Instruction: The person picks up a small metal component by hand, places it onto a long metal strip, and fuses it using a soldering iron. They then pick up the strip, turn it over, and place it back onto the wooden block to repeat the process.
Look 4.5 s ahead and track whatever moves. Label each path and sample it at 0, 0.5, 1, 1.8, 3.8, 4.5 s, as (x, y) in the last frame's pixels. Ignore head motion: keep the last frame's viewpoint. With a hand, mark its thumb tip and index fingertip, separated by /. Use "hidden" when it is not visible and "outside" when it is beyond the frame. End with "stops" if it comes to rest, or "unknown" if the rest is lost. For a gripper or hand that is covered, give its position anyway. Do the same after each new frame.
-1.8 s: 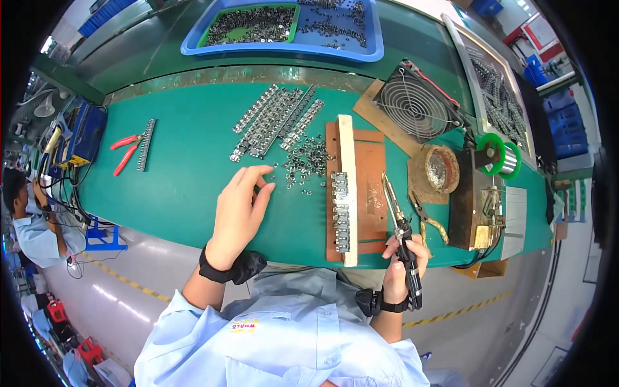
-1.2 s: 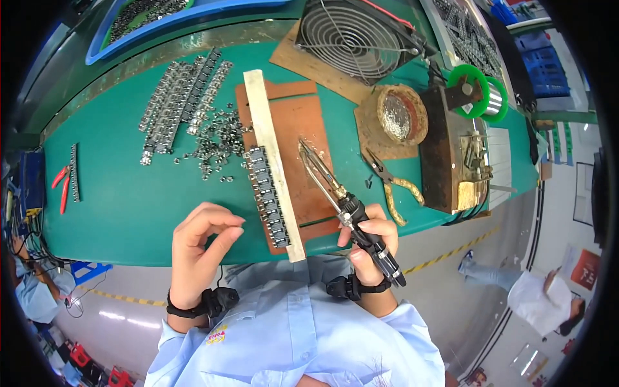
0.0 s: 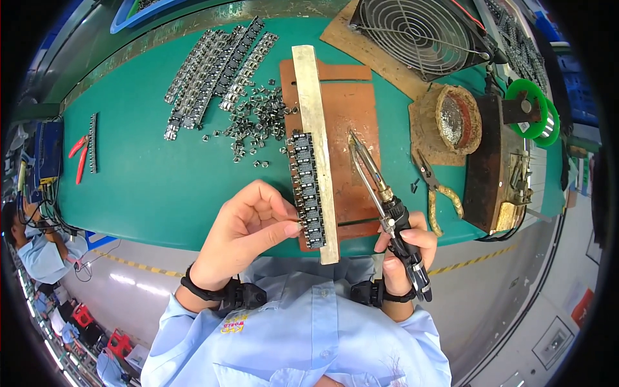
black-handled soldering iron: hidden hidden (394, 213) (415, 221) (367, 283) (366, 285)
left hand: (295, 229)/(284, 214) (295, 229)/(287, 213) (293, 230)/(288, 219) (295, 227)/(290, 214) (298, 225)/(291, 195) unknown

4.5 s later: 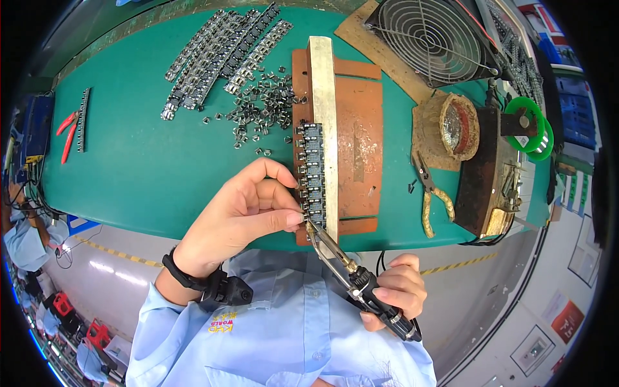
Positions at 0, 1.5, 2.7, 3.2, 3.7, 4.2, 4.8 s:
black-handled soldering iron: (362, 281) (400, 209) (366, 274) (364, 276) (451, 234) (412, 210) (399, 208)
right hand: (355, 312)/(380, 290) (382, 249)/(414, 222) (363, 306)/(380, 280) (362, 309)/(379, 282) (425, 256)/(449, 237) (393, 244)/(428, 215) (377, 242)/(410, 213)

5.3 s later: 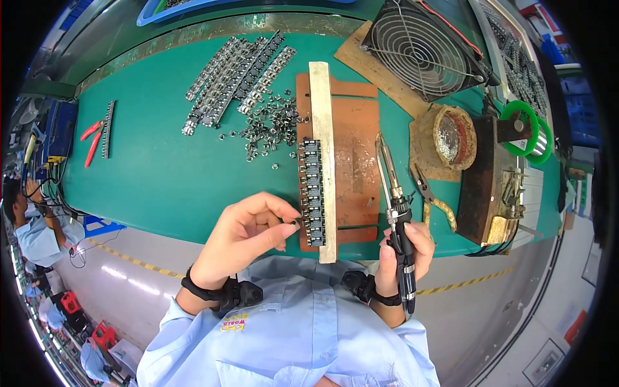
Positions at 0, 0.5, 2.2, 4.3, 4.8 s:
black-handled soldering iron: (399, 219) (378, 220) (373, 221) (359, 290) (362, 292)
small metal component: (294, 223) (292, 221) (305, 232) stops
left hand: (290, 228)/(290, 218) (284, 228)/(286, 220) (298, 235)/(294, 225) stops
right hand: (376, 249)/(406, 224) (336, 264)/(364, 244) (341, 259)/(365, 244) (351, 318)/(369, 296) (355, 320)/(373, 298)

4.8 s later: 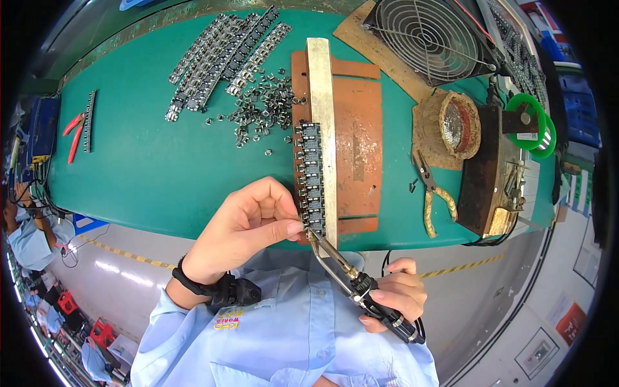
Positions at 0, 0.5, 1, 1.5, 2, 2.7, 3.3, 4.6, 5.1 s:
black-handled soldering iron: (363, 285) (362, 285) (411, 207) (407, 209) (404, 209) (404, 208) (405, 209) (362, 286) (368, 289)
small metal component: (268, 152) (268, 152) (268, 152) (266, 153) (278, 186) (295, 232) (305, 235) hidden (306, 233)
left hand: (300, 226)/(291, 214) (299, 227)/(290, 214) (275, 210)/(275, 195) (256, 161)/(255, 151) (272, 216)/(273, 209) (287, 231)/(289, 225) (296, 234)/(290, 222) unknown
right hand: (356, 314)/(375, 292) (356, 313)/(375, 291) (391, 245)/(425, 212) (392, 244)/(421, 212) (388, 239)/(418, 213) (388, 231)/(417, 209) (388, 236)/(418, 212) (357, 313)/(374, 292) (360, 317)/(379, 296)

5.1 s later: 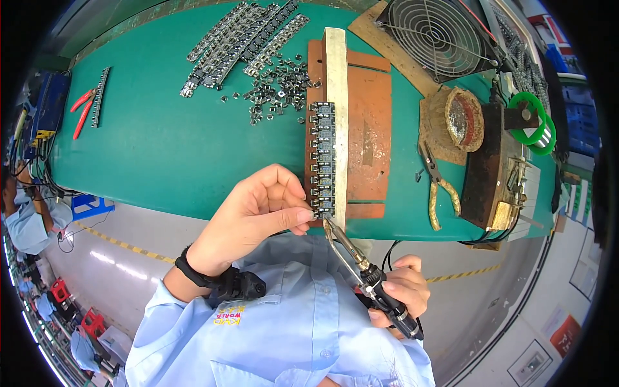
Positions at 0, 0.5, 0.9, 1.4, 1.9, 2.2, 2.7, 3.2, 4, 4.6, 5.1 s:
black-handled soldering iron: (372, 278) (366, 277) (415, 259) (431, 212) (384, 193) (389, 190) (400, 200) (398, 197) (402, 196) (403, 197) (426, 194)
long metal strip with components: (322, 159) (322, 159) (322, 159) (322, 159) (340, 162) (342, 160) (346, 150) (351, 129) (296, 146) (108, 95) (106, 93)
left hand: (308, 213)/(301, 197) (309, 214)/(300, 197) (307, 213)/(301, 199) (302, 210)/(303, 196) (321, 220)/(327, 206) (326, 223)/(330, 210) (334, 220)/(333, 200) (343, 195)/(334, 171) (274, 160)/(281, 154) (105, 106)/(103, 110) (189, 58)/(184, 57)
right hand: (364, 307)/(384, 284) (360, 306)/(378, 283) (398, 286)/(426, 262) (406, 230)/(437, 216) (335, 224)/(373, 215) (336, 225)/(377, 215) (362, 225)/(393, 215) (362, 224)/(391, 215) (379, 222)/(402, 207) (381, 219)/(401, 203) (401, 219)/(421, 205)

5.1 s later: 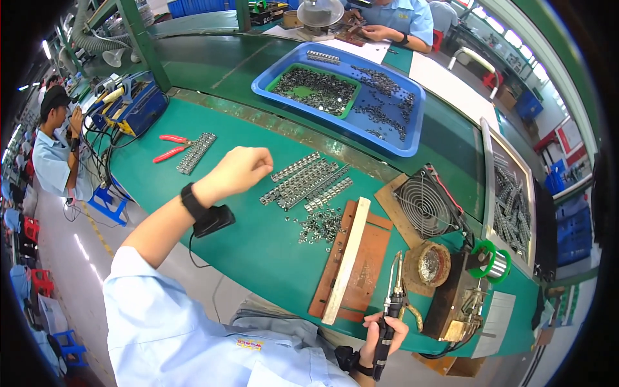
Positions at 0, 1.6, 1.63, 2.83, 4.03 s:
black-handled soldering iron: (393, 310) (381, 283) (379, 281) (394, 296) (389, 298)
long metal strip: (296, 166) (352, 277) (351, 276) (326, 257) (334, 269)
left hand: (270, 175)/(266, 171) (345, 263)/(354, 251) (346, 262)/(352, 251) (333, 243)/(333, 236) (339, 256)/(334, 249)
right hand: (372, 324)/(388, 317) (341, 300)/(364, 295) (341, 299)/(363, 294) (364, 316)/(380, 311) (358, 312)/(373, 309)

